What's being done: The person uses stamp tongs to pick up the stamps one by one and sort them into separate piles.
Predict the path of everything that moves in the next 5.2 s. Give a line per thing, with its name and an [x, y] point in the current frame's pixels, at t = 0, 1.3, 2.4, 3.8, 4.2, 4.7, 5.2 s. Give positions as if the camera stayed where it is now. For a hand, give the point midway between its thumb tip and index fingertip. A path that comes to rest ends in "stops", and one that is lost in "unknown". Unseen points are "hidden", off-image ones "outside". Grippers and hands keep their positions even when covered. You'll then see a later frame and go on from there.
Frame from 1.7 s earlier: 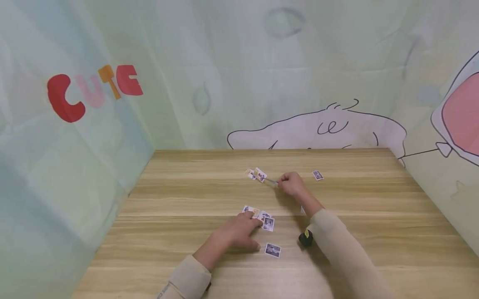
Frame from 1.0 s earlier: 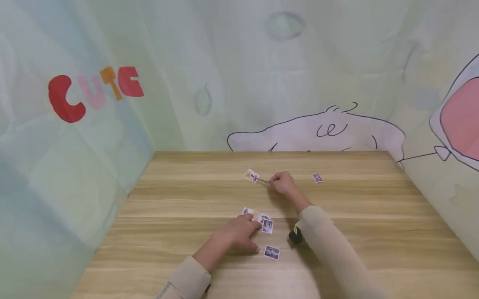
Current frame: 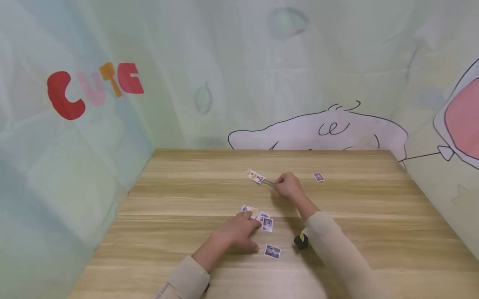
metal stamp tongs: [269, 183] [273, 196] [279, 212] [274, 212] [276, 208] [278, 205] [280, 202]
cream illustrated stamp: [263, 217] [263, 217] [263, 217] [261, 217] [261, 213] [262, 210] [263, 206]
right hand: [266, 186] [272, 197] [278, 212] [272, 212] [274, 209] [277, 205] [278, 203]

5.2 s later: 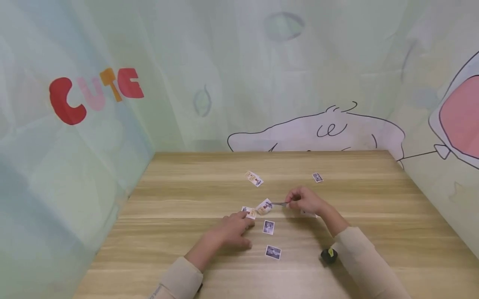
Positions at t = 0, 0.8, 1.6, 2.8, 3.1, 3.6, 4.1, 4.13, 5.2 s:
metal stamp tongs: [280, 203] [278, 191] [273, 181] [271, 180] [270, 184] [272, 194] [270, 201] [269, 201] [267, 211]
cream illustrated stamp: [263, 207] [262, 192] [258, 179] stops
right hand: [278, 204] [276, 192] [270, 184] [268, 183] [268, 188] [270, 196] [269, 202] [269, 203] [267, 211]

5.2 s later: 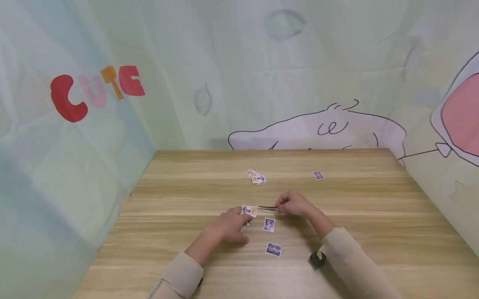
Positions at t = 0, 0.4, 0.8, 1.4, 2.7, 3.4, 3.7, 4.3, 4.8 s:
metal stamp tongs: [268, 208] [266, 209] [268, 210] [267, 210] [270, 206] [272, 196] [272, 193] [273, 186] [271, 181]
cream illustrated stamp: [249, 211] [248, 210] [250, 210] [251, 210] [254, 204] [258, 192] [259, 188] [260, 180] [259, 175]
left hand: [241, 227] [241, 226] [240, 226] [240, 226] [236, 233] [234, 237] stops
right hand: [267, 209] [265, 209] [267, 210] [265, 209] [269, 207] [270, 197] [270, 193] [271, 187] [269, 184]

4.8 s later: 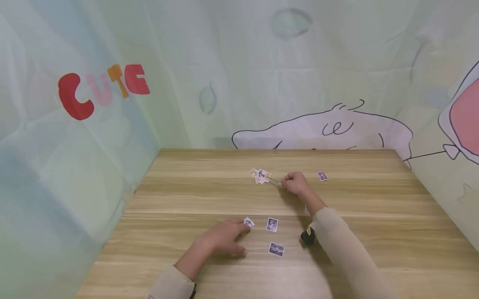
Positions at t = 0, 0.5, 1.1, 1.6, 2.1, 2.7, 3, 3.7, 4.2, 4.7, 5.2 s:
metal stamp tongs: [275, 181] [273, 180] [275, 179] [277, 184] [277, 195] [270, 208] [268, 211] [267, 217] [267, 216] [264, 215] [263, 217]
right hand: [273, 184] [270, 183] [273, 183] [276, 188] [276, 198] [271, 209] [269, 212] [267, 217] [267, 215] [264, 215] [263, 216]

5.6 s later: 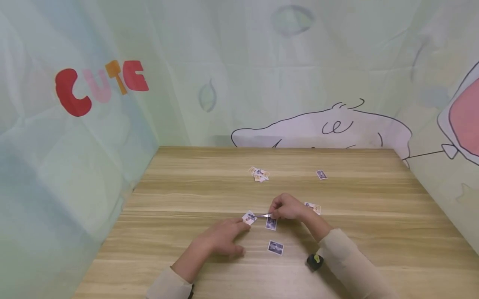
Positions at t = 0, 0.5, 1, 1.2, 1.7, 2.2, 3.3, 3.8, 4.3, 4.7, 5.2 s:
metal stamp tongs: [263, 215] [262, 216] [263, 216] [264, 216] [269, 212] [273, 208] [288, 198] [294, 193] [284, 183] [278, 178] [275, 179]
cream illustrated stamp: [249, 218] [248, 219] [249, 218] [249, 218] [254, 213] [257, 208] [271, 195] [278, 188] [270, 176] [264, 173] [262, 175]
left hand: [238, 237] [238, 241] [239, 236] [240, 237] [250, 236] [257, 239] stops
right hand: [263, 214] [263, 214] [263, 214] [264, 215] [269, 212] [274, 208] [287, 198] [292, 194] [282, 185] [275, 181] [272, 181]

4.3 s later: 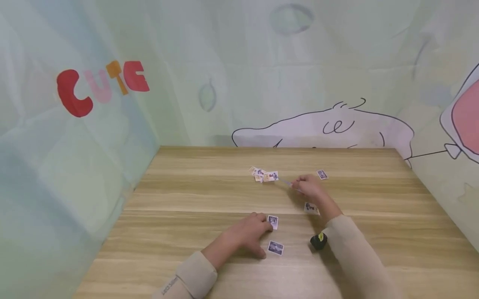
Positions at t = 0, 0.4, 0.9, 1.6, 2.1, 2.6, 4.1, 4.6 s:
metal stamp tongs: [284, 183] [279, 178] [276, 179] [279, 179] [285, 194] [288, 204] [290, 220] [286, 220]
right hand: [283, 185] [276, 181] [273, 181] [277, 183] [283, 195] [288, 206] [290, 220] [285, 219]

